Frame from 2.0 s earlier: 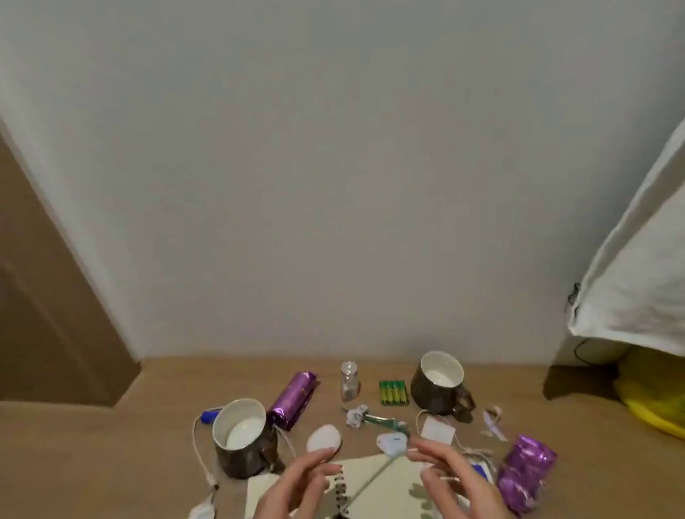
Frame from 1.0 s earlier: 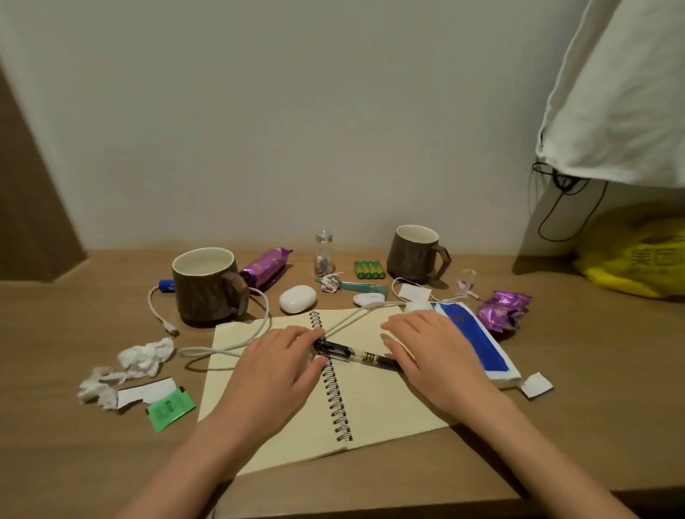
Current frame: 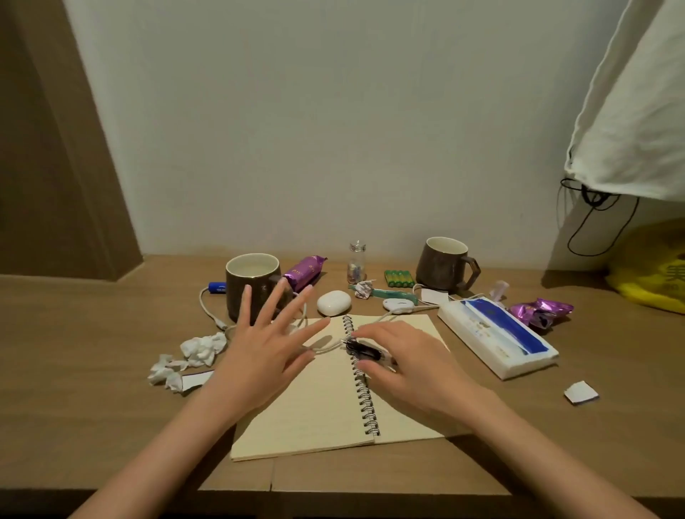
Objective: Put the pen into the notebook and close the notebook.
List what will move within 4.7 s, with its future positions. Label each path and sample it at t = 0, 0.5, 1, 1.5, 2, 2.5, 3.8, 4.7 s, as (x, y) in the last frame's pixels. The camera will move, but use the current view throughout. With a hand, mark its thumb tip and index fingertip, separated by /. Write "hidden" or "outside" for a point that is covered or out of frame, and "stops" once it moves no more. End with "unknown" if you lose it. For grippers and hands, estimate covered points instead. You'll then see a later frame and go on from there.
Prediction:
black pen: (372, 354) (366, 350) (366, 350) (362, 354) (371, 375) (398, 387) (435, 348) (420, 346)
spiral notebook: (359, 385) (355, 383) (366, 403) (366, 403) (366, 403) (366, 403) (366, 403) (384, 424)
brown mug: (255, 287) (255, 277) (249, 264) (245, 261) (246, 267) stops
white charging cable: (316, 348) (310, 323) (301, 305) (302, 313) (297, 316) stops
left hand: (314, 353)/(324, 321) (295, 319)/(304, 295) (290, 298)/(297, 279) (304, 312)/(304, 270) (287, 328)/(297, 292) (300, 337)/(304, 325) (394, 341)/(395, 342) (391, 339)/(395, 329)
right hand: (356, 357)/(349, 327) (347, 361)/(341, 331) (347, 359)/(343, 330) (344, 366)/(340, 335) (354, 390)/(347, 351) (387, 395)/(377, 362) (427, 346)/(428, 309) (408, 337)/(408, 337)

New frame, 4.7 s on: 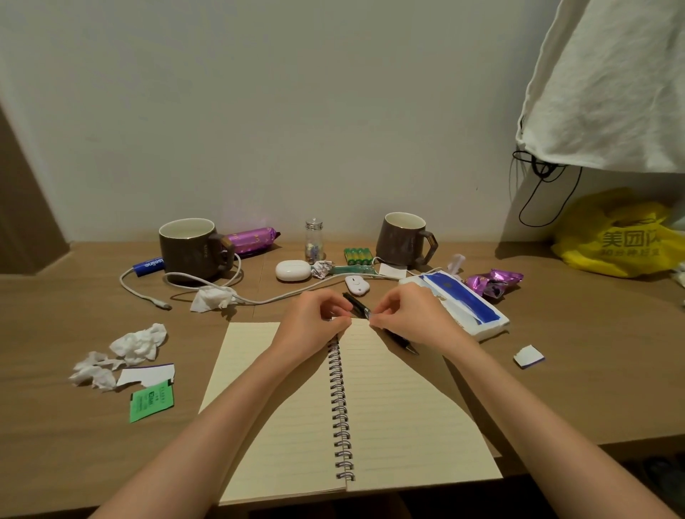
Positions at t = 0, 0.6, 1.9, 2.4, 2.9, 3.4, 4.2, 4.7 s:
black pen: (380, 323) (367, 330) (357, 332) (353, 332) (358, 342) (363, 352) stops
left hand: (350, 319)/(354, 308) (349, 317)/(348, 308) (338, 310)/(334, 334) (338, 311)/(338, 331) (336, 311)/(336, 332) (338, 309)/(339, 333) (338, 309)/(332, 320) (336, 308)/(332, 315)
right hand: (367, 315)/(367, 316) (355, 314)/(357, 318) (342, 325)/(351, 333) (340, 332)/(350, 339) (340, 345)/(360, 345) (345, 339)/(362, 350) (350, 328)/(366, 327) (354, 329)/(362, 339)

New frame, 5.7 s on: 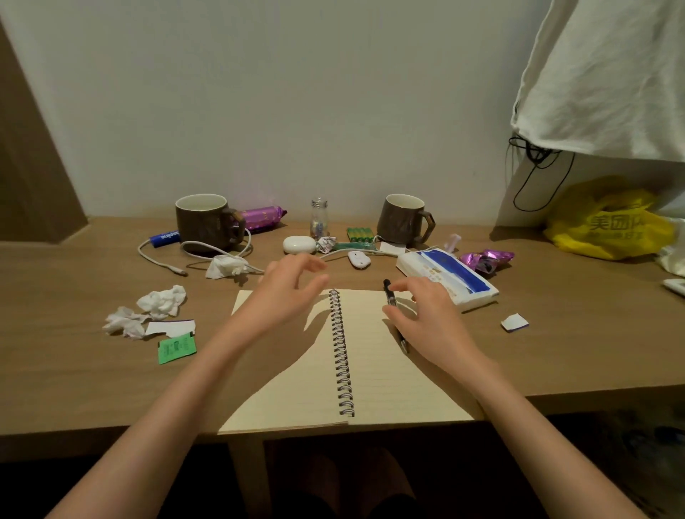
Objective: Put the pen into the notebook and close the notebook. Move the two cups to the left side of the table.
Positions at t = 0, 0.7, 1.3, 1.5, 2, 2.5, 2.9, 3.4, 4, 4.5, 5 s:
spiral notebook: (342, 355) (341, 352) (349, 350) (370, 333) (368, 342) (365, 347) (374, 335) (456, 262) (553, 270) (551, 273) (530, 265)
left hand: (327, 272)/(327, 265) (250, 407)/(275, 330) (336, 348)/(310, 289) (384, 353)/(379, 278) (387, 350)/(377, 321) (358, 313)/(334, 272) (372, 298)/(359, 263) (438, 211)/(424, 181) (500, 283)/(495, 254) (494, 291)/(494, 267) (493, 290)/(494, 267)
right hand: (383, 302)/(388, 284) (385, 318)/(382, 300) (415, 289)/(395, 288) (420, 285)/(401, 280) (392, 314)/(393, 290) (383, 318)/(387, 294) (396, 300)/(403, 267) (500, 240)/(512, 212) (599, 242)/(600, 228) (589, 246)/(587, 244) (549, 252)/(552, 240)

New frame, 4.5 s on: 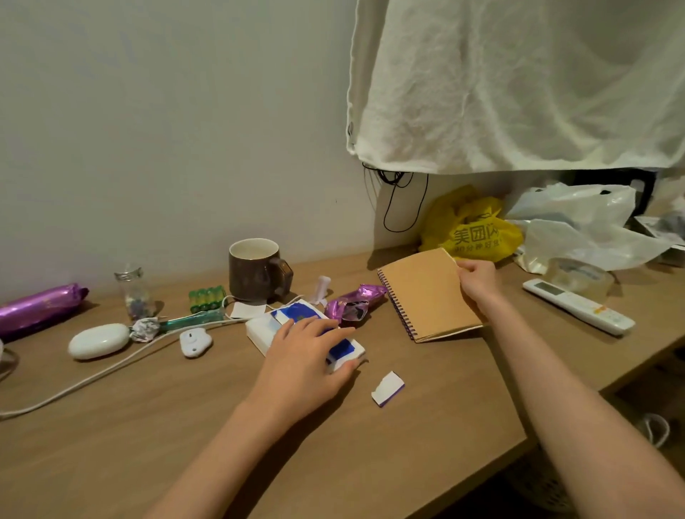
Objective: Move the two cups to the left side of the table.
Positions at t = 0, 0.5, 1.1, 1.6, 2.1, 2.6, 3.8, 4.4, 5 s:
spiral notebook: (430, 295) (408, 293) (408, 278) stops
brown mug: (256, 271) (256, 271) (256, 271) (256, 271) (256, 271) (256, 271) (256, 271) (252, 264) (196, 246)
blue and white tissue pack: (305, 334) (305, 334) (305, 334) (305, 334) (319, 344) (300, 336) stops
small white paper scrap: (387, 388) (387, 388) (387, 388) (387, 388) (385, 388) (394, 386) (363, 387) stops
left hand: (359, 354)/(358, 319) (358, 354)/(358, 319) (354, 358)/(356, 323) (356, 358)/(355, 324) (316, 341)/(321, 315) (295, 384)/(304, 349) outside outside outside
right hand: (455, 265)/(454, 262) (421, 279)/(422, 263) (393, 307)/(400, 286) (399, 293)/(402, 283) (373, 386)/(364, 356) (381, 390)/(375, 376) (274, 262)/(286, 262) (269, 259)/(264, 273) (230, 243)/(218, 257)

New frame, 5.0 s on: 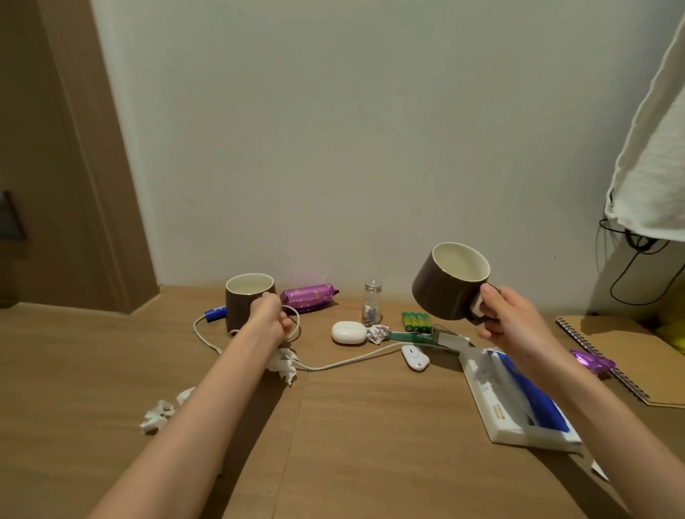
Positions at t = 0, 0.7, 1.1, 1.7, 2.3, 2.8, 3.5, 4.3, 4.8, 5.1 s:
brown mug: (250, 301) (167, 273) (119, 295) (105, 315) (106, 317) (114, 317) (112, 316) (113, 317) (138, 307) (140, 303)
brown mug: (452, 281) (294, 261) (210, 263) (174, 277) (160, 277) (162, 276) (131, 271) stops
left hand: (278, 302)/(289, 301) (161, 286)/(172, 305) (110, 302)/(124, 318) (89, 309)/(110, 324) (92, 309)/(114, 323) (100, 310)/(122, 323) (110, 307)/(132, 315) (78, 323)/(70, 306) (108, 324)/(101, 300) (128, 328)/(114, 298)
right hand: (482, 285)/(470, 295) (329, 259)/(323, 276) (239, 256)/(235, 267) (202, 268)/(196, 279) (191, 267)/(185, 277) (191, 264)/(192, 275) (196, 276)/(203, 274) (106, 321)/(113, 315) (154, 301)/(157, 298) (165, 295)/(163, 292)

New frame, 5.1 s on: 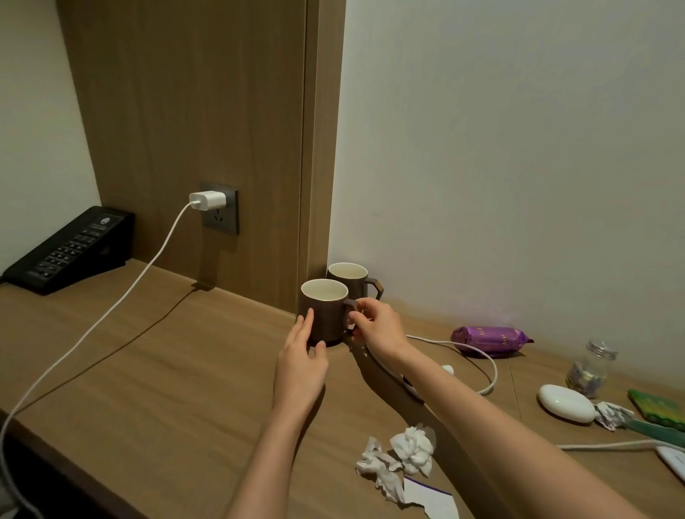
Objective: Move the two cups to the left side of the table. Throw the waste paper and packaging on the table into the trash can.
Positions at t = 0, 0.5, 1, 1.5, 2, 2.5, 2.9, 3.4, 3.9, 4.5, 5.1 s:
crumpled white tissue: (413, 448) (413, 448) (413, 448) (413, 448) (413, 448) (413, 435) (392, 411) (385, 403) (356, 484) outside outside
crumpled white tissue: (481, 422) (481, 422) (481, 422) (481, 422) (481, 422) (481, 422) (474, 417) (467, 409) (505, 442) outside outside
left hand: (321, 338)/(310, 304) (329, 326)/(295, 292) (334, 322)/(296, 287) (333, 311)/(296, 281) (427, 357)/(425, 336) (442, 434)/(420, 395) (417, 396)/(410, 385) (383, 369)/(388, 354) (354, 418)/(375, 391) outside outside
right hand: (352, 309)/(347, 306) (384, 290)/(381, 281) (374, 294)/(378, 279) (389, 289)/(386, 270) (507, 388)/(487, 364) (531, 443)/(511, 419) (482, 431)/(466, 401) (486, 422)/(470, 399) (537, 438)/(524, 407) outside outside

